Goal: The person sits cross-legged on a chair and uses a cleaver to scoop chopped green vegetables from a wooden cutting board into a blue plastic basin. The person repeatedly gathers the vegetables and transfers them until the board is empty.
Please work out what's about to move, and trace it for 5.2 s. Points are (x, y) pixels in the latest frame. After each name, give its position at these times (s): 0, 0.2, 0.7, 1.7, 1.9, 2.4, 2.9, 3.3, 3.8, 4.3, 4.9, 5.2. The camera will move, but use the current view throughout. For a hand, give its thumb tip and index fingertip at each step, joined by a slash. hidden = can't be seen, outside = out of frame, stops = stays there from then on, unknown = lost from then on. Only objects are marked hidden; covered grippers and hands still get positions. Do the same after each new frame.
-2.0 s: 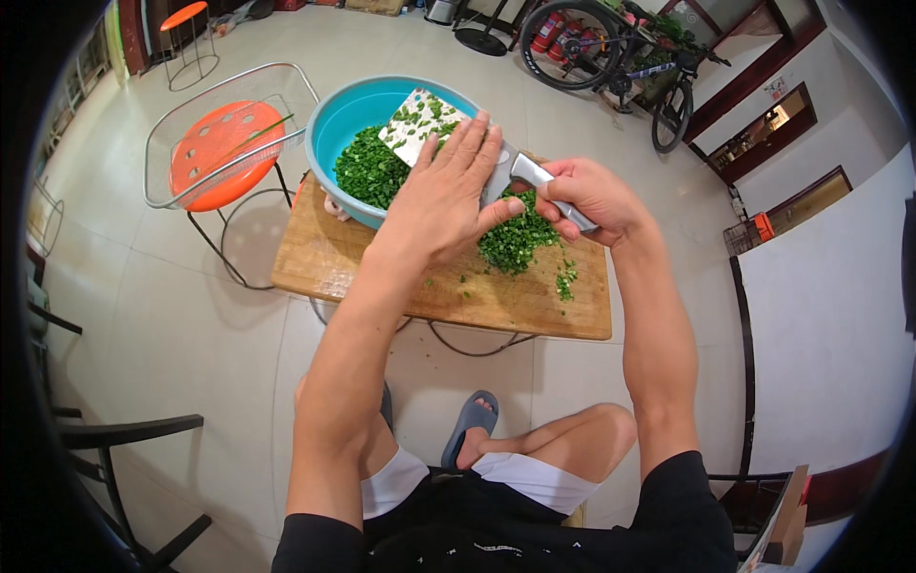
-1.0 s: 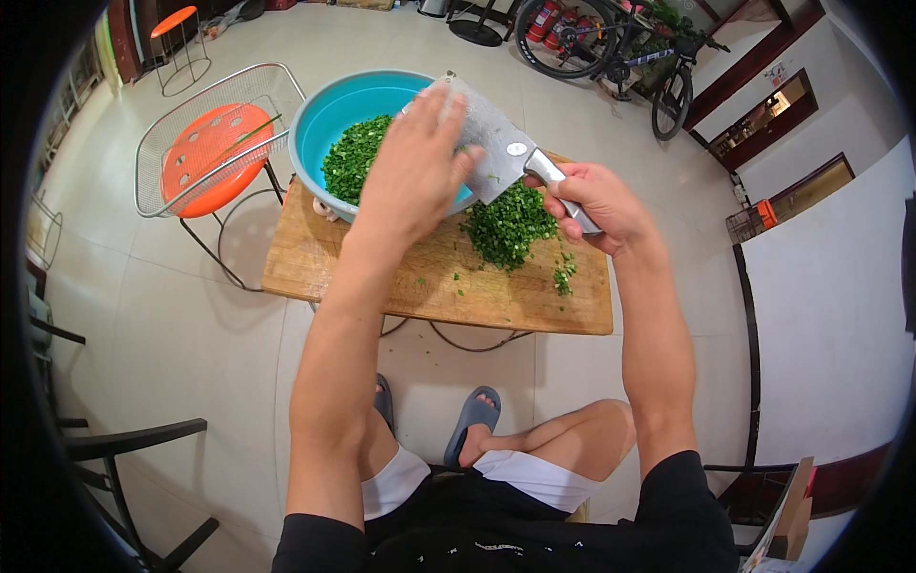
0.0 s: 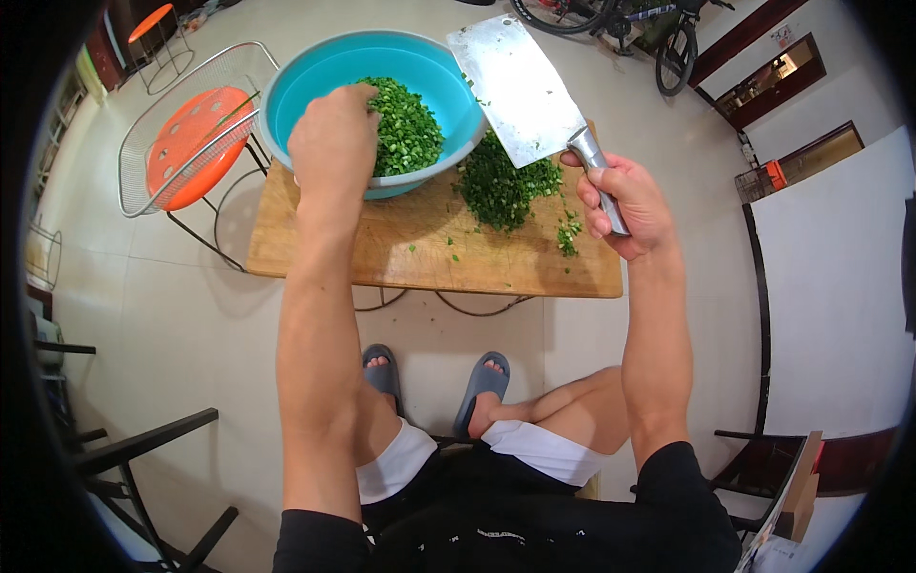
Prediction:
steel cleaver: (541, 112) (540, 124) (619, 237) (539, 260) (531, 261) (552, 275) (548, 207) (482, 135) (457, 121) (470, 119) (479, 125) (460, 147)
chopped green vegetables: (504, 183) (504, 183) (504, 183) (518, 159) (515, 158) (520, 163) (514, 117) (527, 138) stops
left hand: (372, 111)/(369, 95) (393, 111)/(362, 90) (448, 114)/(444, 101) (529, 198)/(485, 167) (536, 206)/(495, 173) (564, 224)/(524, 176) (554, 151)/(483, 86) (461, 71)/(407, 35) (354, 68)/(332, 55) (401, 77)/(377, 57) (355, 75)/(333, 84) (406, 52)/(383, 50)
right hand: (588, 170)/(566, 161) (589, 188)/(568, 177) (626, 295)/(614, 284) (540, 310)/(528, 312) (525, 308)/(514, 311) (544, 320)/(528, 317) (546, 267)/(529, 275) (493, 184)/(487, 195) (504, 176)/(489, 181) (510, 169)/(491, 172) (535, 175)/(510, 177) (519, 193)/(492, 196)

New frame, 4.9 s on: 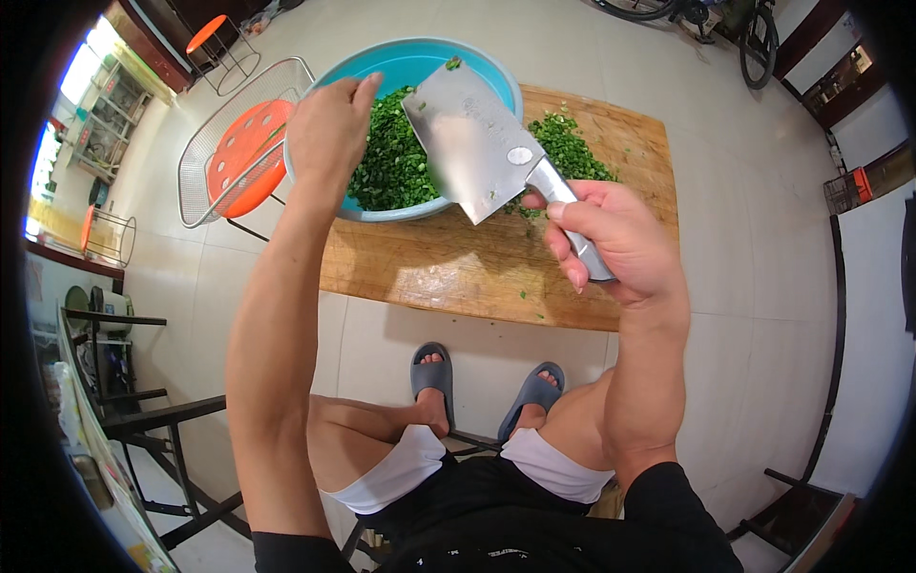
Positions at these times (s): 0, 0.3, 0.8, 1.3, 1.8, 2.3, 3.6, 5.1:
steel cleaver: (490, 150) (464, 179) (555, 158) (673, 211) (669, 217) (606, 227) (552, 162) (463, 138)
chopped green vegetables: (567, 152) (567, 152) (567, 152) (567, 152) (567, 152) (578, 172) (501, 59) (549, 143)
left hand: (375, 94)/(359, 103) (420, 66)/(403, 64) (377, 85)/(337, 72) (492, 206)/(499, 172) (529, 202)/(488, 166) (572, 170)/(531, 144) (512, 44)/(478, 59) (358, 100)/(355, 104)
right hand: (554, 208)/(530, 207) (530, 233)/(505, 232) (627, 230)/(598, 222) (702, 263)/(682, 264) (688, 263)/(679, 260) (622, 274)/(613, 271) (555, 207)/(545, 223) (542, 191)/(511, 177)

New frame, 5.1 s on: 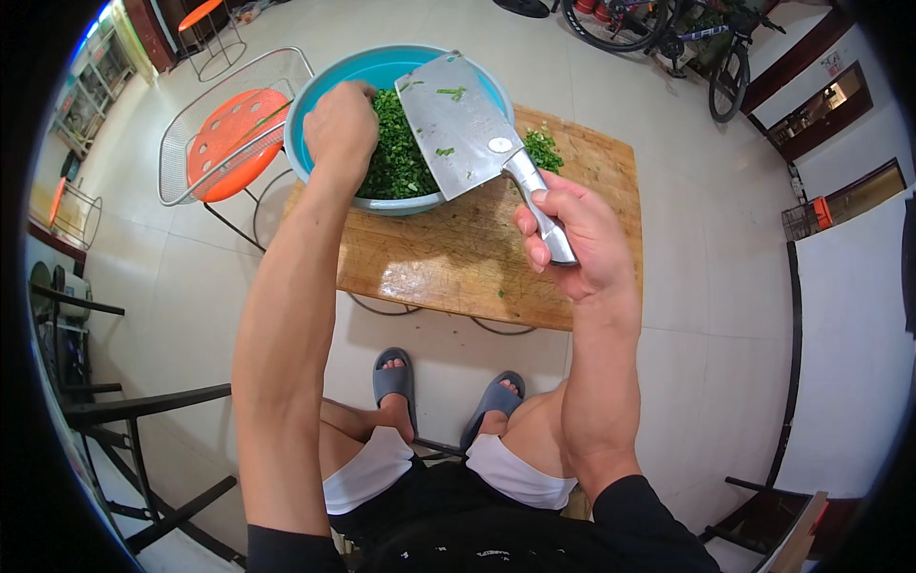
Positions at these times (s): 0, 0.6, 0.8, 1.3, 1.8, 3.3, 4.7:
steel cleaver: (472, 139) (474, 153) (476, 148) (586, 157) (647, 223) (615, 203) (543, 254)
chopped green vegetables: (540, 150) (540, 150) (540, 150) (540, 150) (540, 150) (539, 175) (529, 214)
left hand: (366, 94)/(360, 98) (432, 86)/(403, 51) (375, 87)/(358, 82) (401, 84)/(359, 63) (536, 180)/(539, 161) (544, 137)/(526, 132) (547, 221)/(512, 187)
right hand: (539, 193)/(510, 179) (526, 202)/(501, 189) (549, 204)/(521, 188) (635, 225)/(615, 207) (666, 272)/(652, 265) (642, 245)/(628, 239) (538, 307)/(532, 298)

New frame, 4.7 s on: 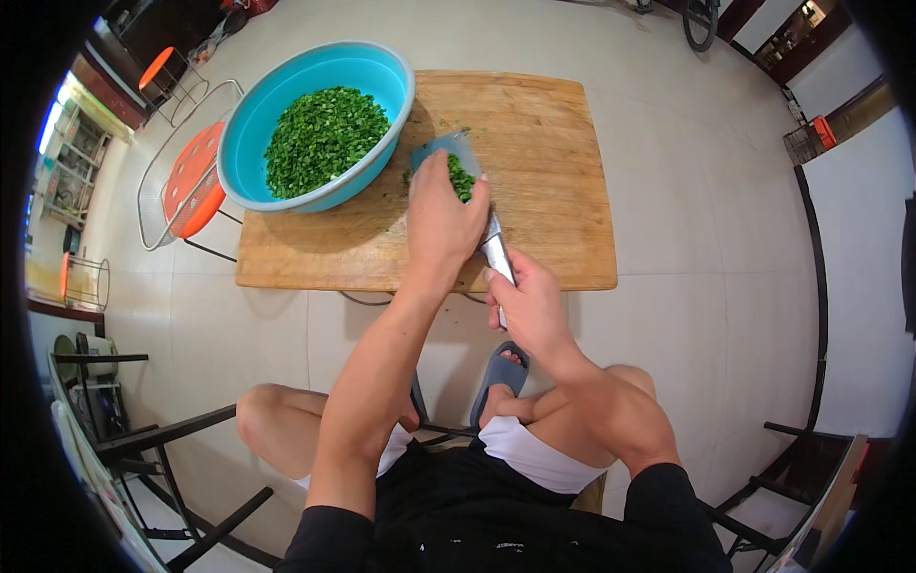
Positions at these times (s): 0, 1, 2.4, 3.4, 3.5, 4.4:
steel cleaver: (484, 215) (340, 131) (381, 140) (540, 132) (538, 130) (402, 137)
blue plastic basin: (318, 127) (318, 127) (318, 127) (315, 125) (316, 124) (248, 112)
chopped green vegetables: (458, 176) (296, 72) (276, 151) (321, 134) (321, 130) (251, 101)
left hand: (481, 179)/(440, 153) (319, 59)/(298, 66) (358, 92)/(356, 64) (331, 202)/(317, 189) (321, 198)/(305, 190) (236, 169)/(214, 171)
right hand: (487, 272)/(483, 263) (375, 169)/(368, 171) (431, 172)/(418, 179) (576, 166)/(571, 171) (570, 165)/(567, 171) (465, 139)/(450, 131)

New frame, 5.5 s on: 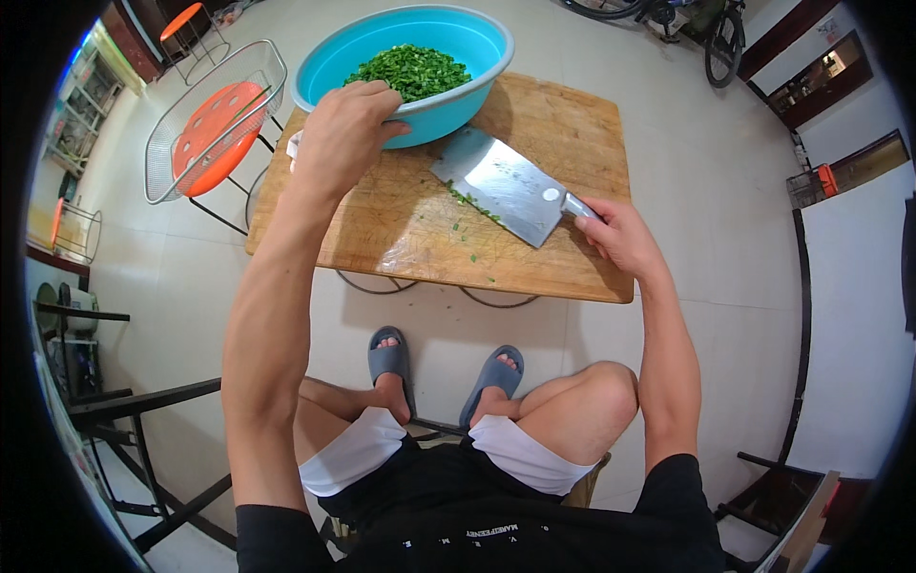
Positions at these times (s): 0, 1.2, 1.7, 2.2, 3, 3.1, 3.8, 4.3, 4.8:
steel cleaver: (512, 192) (528, 249) (492, 253) (491, 253) (506, 137) (510, 135) (502, 93) (493, 74) (509, 102)
blue plastic basin: (404, 74) (429, 90) stops
chopped green vegetables: (411, 74) (426, 106) stops
left hand: (401, 127)/(382, 119) (381, 159)/(369, 142) (441, 218)/(396, 181) (525, 259)/(467, 201) (381, 54)/(380, 55) (381, 51)/(384, 52) (429, 61)/(398, 30) (372, 43)/(376, 35) (425, 61)/(410, 44)
right hand: (579, 221)/(567, 211) (558, 309)/(554, 294) (518, 319)/(519, 294) (506, 356)/(500, 334) (562, 206)/(546, 188) (564, 203)/(548, 185) (542, 156)/(531, 133) (570, 172)/(548, 124) (582, 183)/(558, 147)

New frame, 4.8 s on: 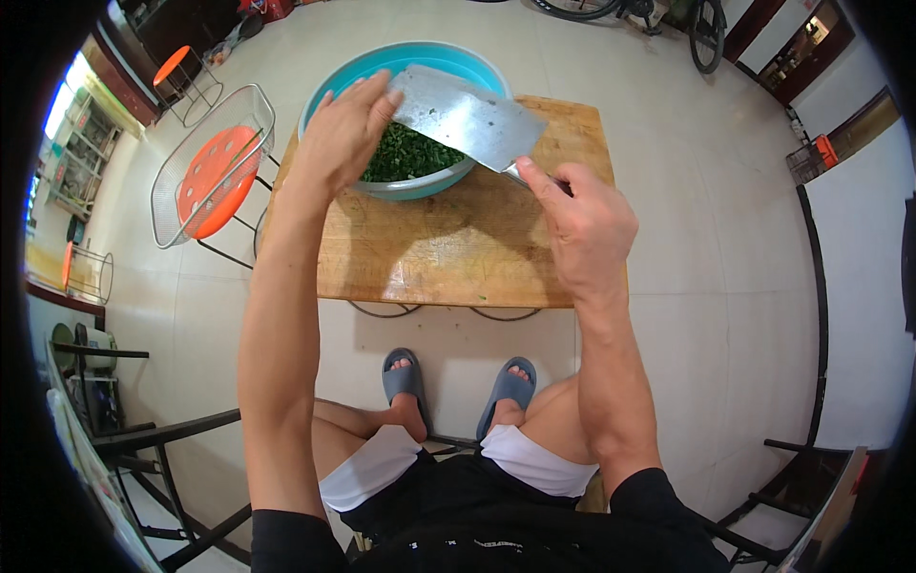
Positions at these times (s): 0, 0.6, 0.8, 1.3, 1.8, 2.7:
steel cleaver: (475, 126) (578, 125) (579, 123) (586, 142) (573, 139) (564, 147)
left hand: (395, 97)/(382, 80) (391, 110)/(389, 90) (397, 103)/(401, 84) (421, 110)/(404, 104) (400, 74)/(401, 73) (403, 78)/(386, 89)
right hand: (556, 194)/(526, 163) (607, 211)/(611, 167) (606, 210)/(614, 167) (603, 209)/(610, 170) (595, 208)/(605, 166) (593, 220)/(598, 178)

